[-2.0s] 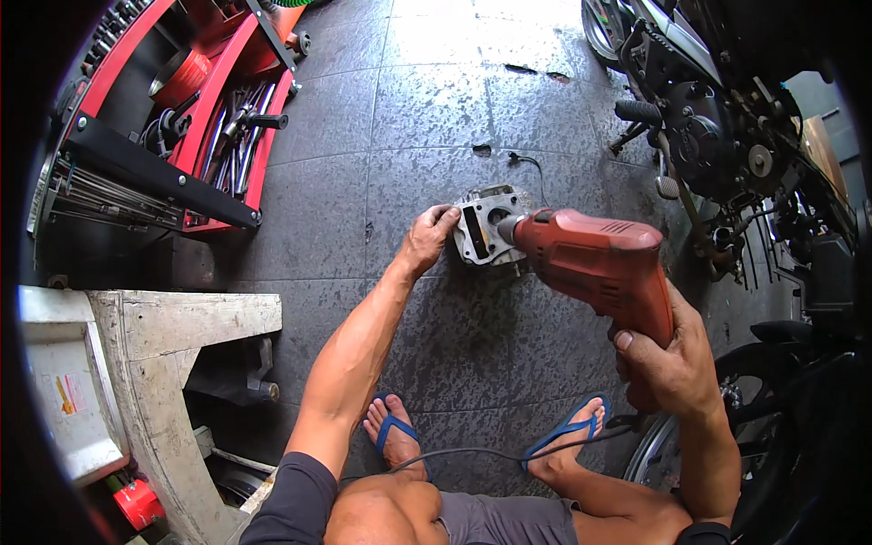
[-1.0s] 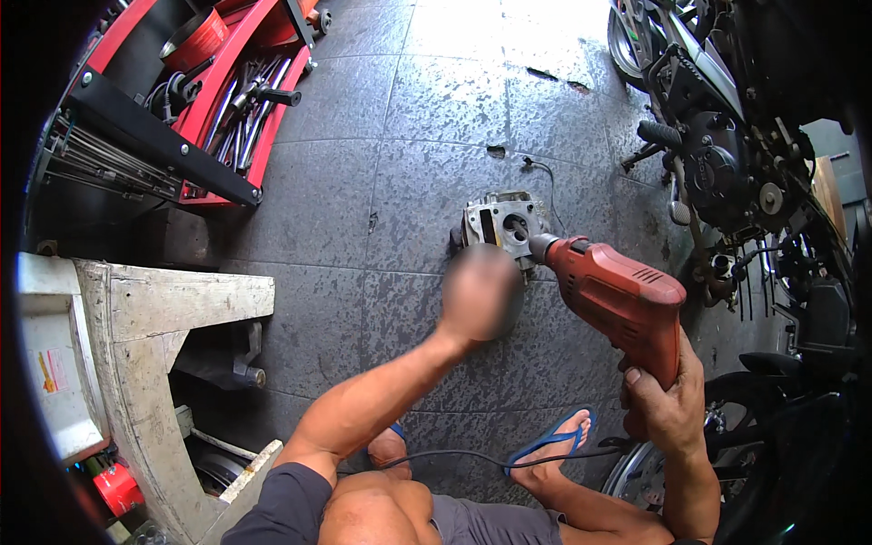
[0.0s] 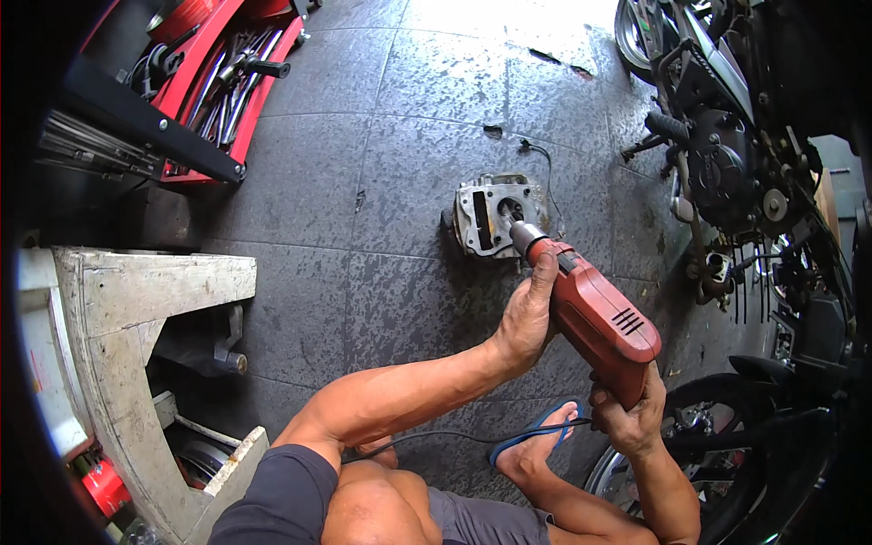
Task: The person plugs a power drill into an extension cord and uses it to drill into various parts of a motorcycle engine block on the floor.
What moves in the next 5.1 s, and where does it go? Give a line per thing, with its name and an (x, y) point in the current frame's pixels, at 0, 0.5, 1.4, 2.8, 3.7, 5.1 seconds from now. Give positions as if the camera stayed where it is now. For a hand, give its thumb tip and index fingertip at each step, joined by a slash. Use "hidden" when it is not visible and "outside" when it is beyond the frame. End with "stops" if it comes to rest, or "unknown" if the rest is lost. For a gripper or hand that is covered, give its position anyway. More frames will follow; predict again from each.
red power drill: (602, 319) (597, 316) (605, 294) (598, 278) (629, 280) (645, 285)
left hand: (541, 251)/(580, 269) (540, 246)/(583, 265) (538, 227)/(586, 243) (525, 213)/(584, 229) (547, 225)/(595, 241) (579, 252)/(596, 276)
right hand: (598, 395)/(614, 341) (601, 396)/(620, 332) (612, 371)/(623, 316) (608, 349)/(618, 295) (644, 354)/(645, 303) (675, 341)/(651, 314)

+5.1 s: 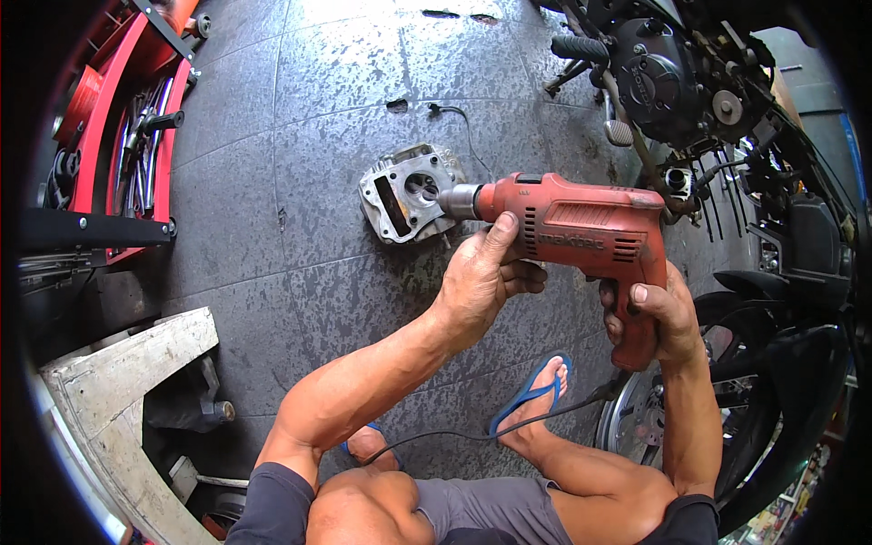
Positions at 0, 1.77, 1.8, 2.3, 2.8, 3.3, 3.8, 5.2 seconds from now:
red power drill: (590, 229) (536, 233) (537, 234) (548, 243) (553, 246) (533, 245) (539, 247) (535, 199)
left hand: (502, 211)/(535, 230) (444, 202)/(485, 206) (445, 204)/(486, 207) (451, 211)/(501, 214) (455, 214)/(508, 219) (444, 219)/(500, 222) (447, 220)/(504, 226) (360, 178)/(357, 188)
right hand: (638, 289)/(607, 258) (558, 306)/(549, 257) (559, 308)/(550, 257) (566, 327)/(561, 267) (570, 337)/(569, 274) (551, 341)/(558, 262) (562, 340)/(569, 255) (593, 293)/(581, 191)

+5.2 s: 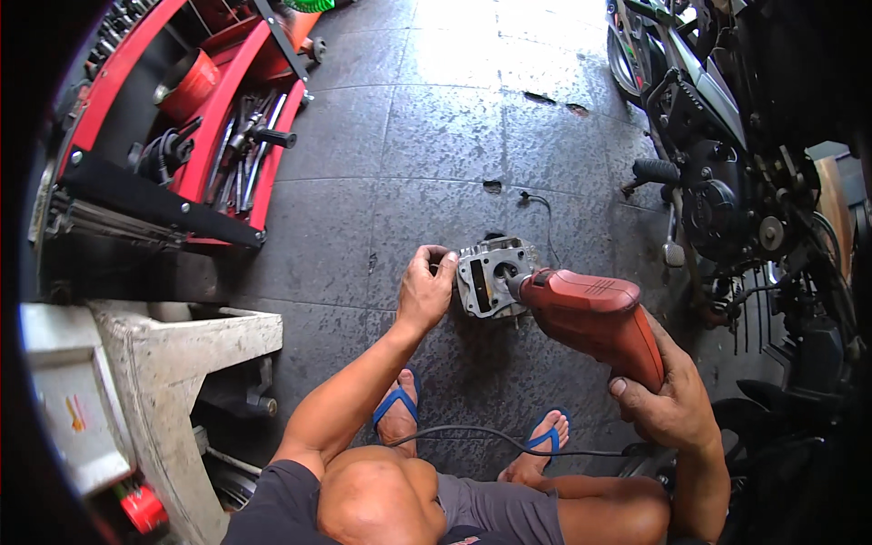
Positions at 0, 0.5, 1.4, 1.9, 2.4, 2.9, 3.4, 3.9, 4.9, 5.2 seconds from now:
red power drill: (594, 315) (587, 346) (588, 367) (597, 363) (602, 359) (589, 364) (580, 366) (582, 358) (580, 361) (590, 373)
left hand: (457, 253)/(450, 259) (489, 280)/(470, 263) (472, 271)/(467, 260) (470, 268)/(468, 261) (465, 228)/(459, 239) (523, 208)/(510, 208) (539, 207)/(526, 211) (463, 235)/(463, 256) (472, 243)/(464, 258) (517, 215)/(503, 212)
right hand: (617, 393)/(630, 312) (590, 424)/(618, 362) (584, 446)/(607, 398) (588, 449)/(614, 394) (588, 445)/(616, 395) (580, 447)/(607, 398) (569, 443)/(598, 400) (570, 437)/(597, 392) (570, 448)/(595, 391) (575, 455)/(609, 409)

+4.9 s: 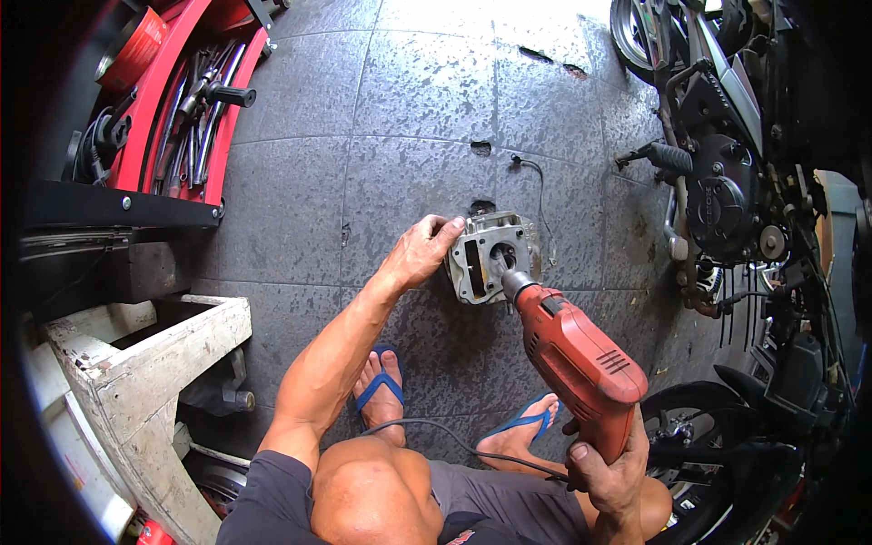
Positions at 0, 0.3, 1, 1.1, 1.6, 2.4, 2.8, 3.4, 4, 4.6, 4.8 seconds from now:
red power drill: (585, 360) (594, 371) (609, 394) (612, 391) (599, 383) (568, 365) (575, 369) (578, 368) (592, 365) (599, 358) (602, 361)
metal engine cylinder head: (490, 258) (491, 259) (490, 260) (490, 261) (487, 270) (481, 268) (488, 271) (490, 277) (494, 262) stops
left hand: (460, 216)/(447, 228) (514, 188)/(494, 180) (526, 236)/(515, 227) (526, 237)/(517, 228) (515, 233)/(500, 226) (463, 226)/(455, 232) (470, 238)/(461, 242) (477, 252)/(465, 250) (472, 239)/(466, 244) stops
right hand: (576, 451)/(598, 389) (583, 458)/(610, 405) (596, 479)/(623, 424) (600, 476)/(626, 423) (584, 469)/(614, 417) (559, 460)/(585, 395) (567, 464)/(591, 398) (576, 458)/(596, 398) (584, 450)/(600, 401) (599, 448)/(608, 393) (600, 455)/(610, 397)

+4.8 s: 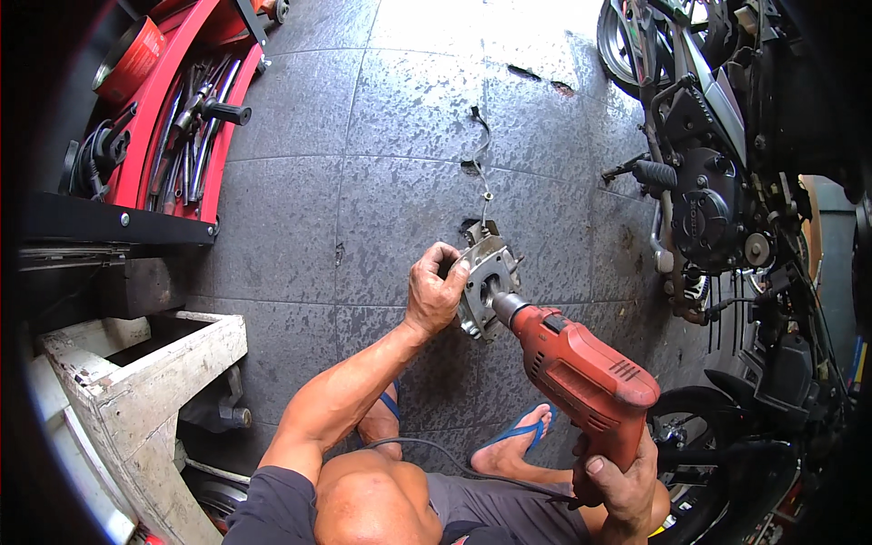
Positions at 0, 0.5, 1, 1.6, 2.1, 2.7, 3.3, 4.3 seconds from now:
red power drill: (593, 372) (597, 376) (598, 375) (598, 373) (595, 374) (590, 366) (605, 360) (585, 333)
left hand: (466, 260)/(459, 265) (471, 255)/(463, 260) (474, 256)/(467, 262) (467, 248)/(461, 255) (477, 257)/(470, 261) (485, 269)/(478, 271) (458, 230)/(456, 240) (476, 230)/(470, 238)
right hand: (594, 460)/(602, 405) (599, 459)/(604, 405) (593, 461)/(603, 403) (598, 457)/(605, 403) (594, 458)/(604, 401) (593, 441)/(601, 396) (610, 437)/(611, 394) (589, 404)/(596, 369)

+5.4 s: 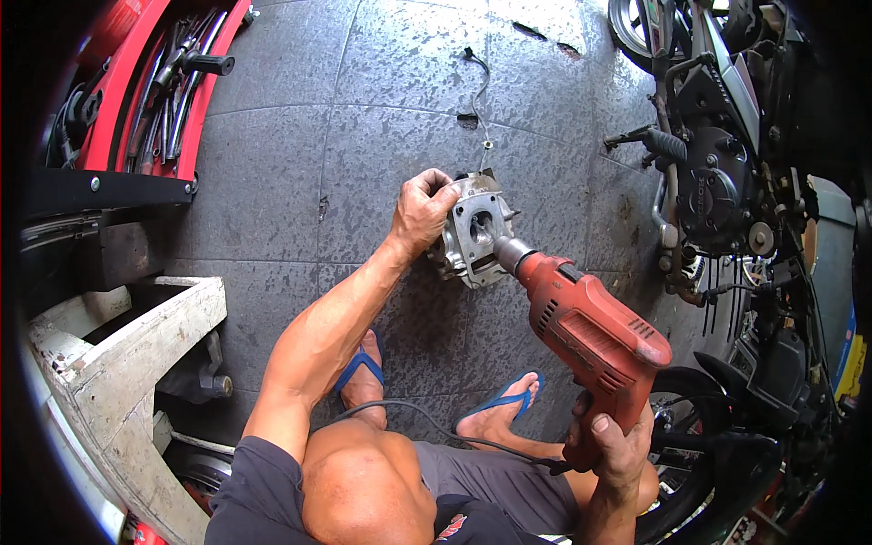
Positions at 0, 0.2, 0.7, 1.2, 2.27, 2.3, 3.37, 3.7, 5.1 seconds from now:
red power drill: (599, 331) (588, 327) (582, 329) (593, 336) (591, 343) (592, 341) (607, 294) (602, 294) (584, 328)
metal engine cylinder head: (476, 232) (474, 232) (481, 246) (485, 244) (489, 253) (490, 252) (465, 234) stops
left hand: (457, 186)/(453, 194) (458, 188)/(453, 196) (471, 209)/(464, 214) (471, 211)/(463, 215) (474, 232)/(462, 231) (476, 231)/(463, 229) (495, 180)/(462, 184) (496, 192)/(478, 204) (449, 203)/(448, 200)
right hand: (599, 416)/(603, 366) (586, 415)/(595, 364) (580, 412)/(591, 363) (587, 430)/(601, 373) (587, 429)/(600, 375) (591, 427)/(601, 375) (622, 358)/(614, 326) (617, 363)/(609, 328) (593, 403)/(591, 359)

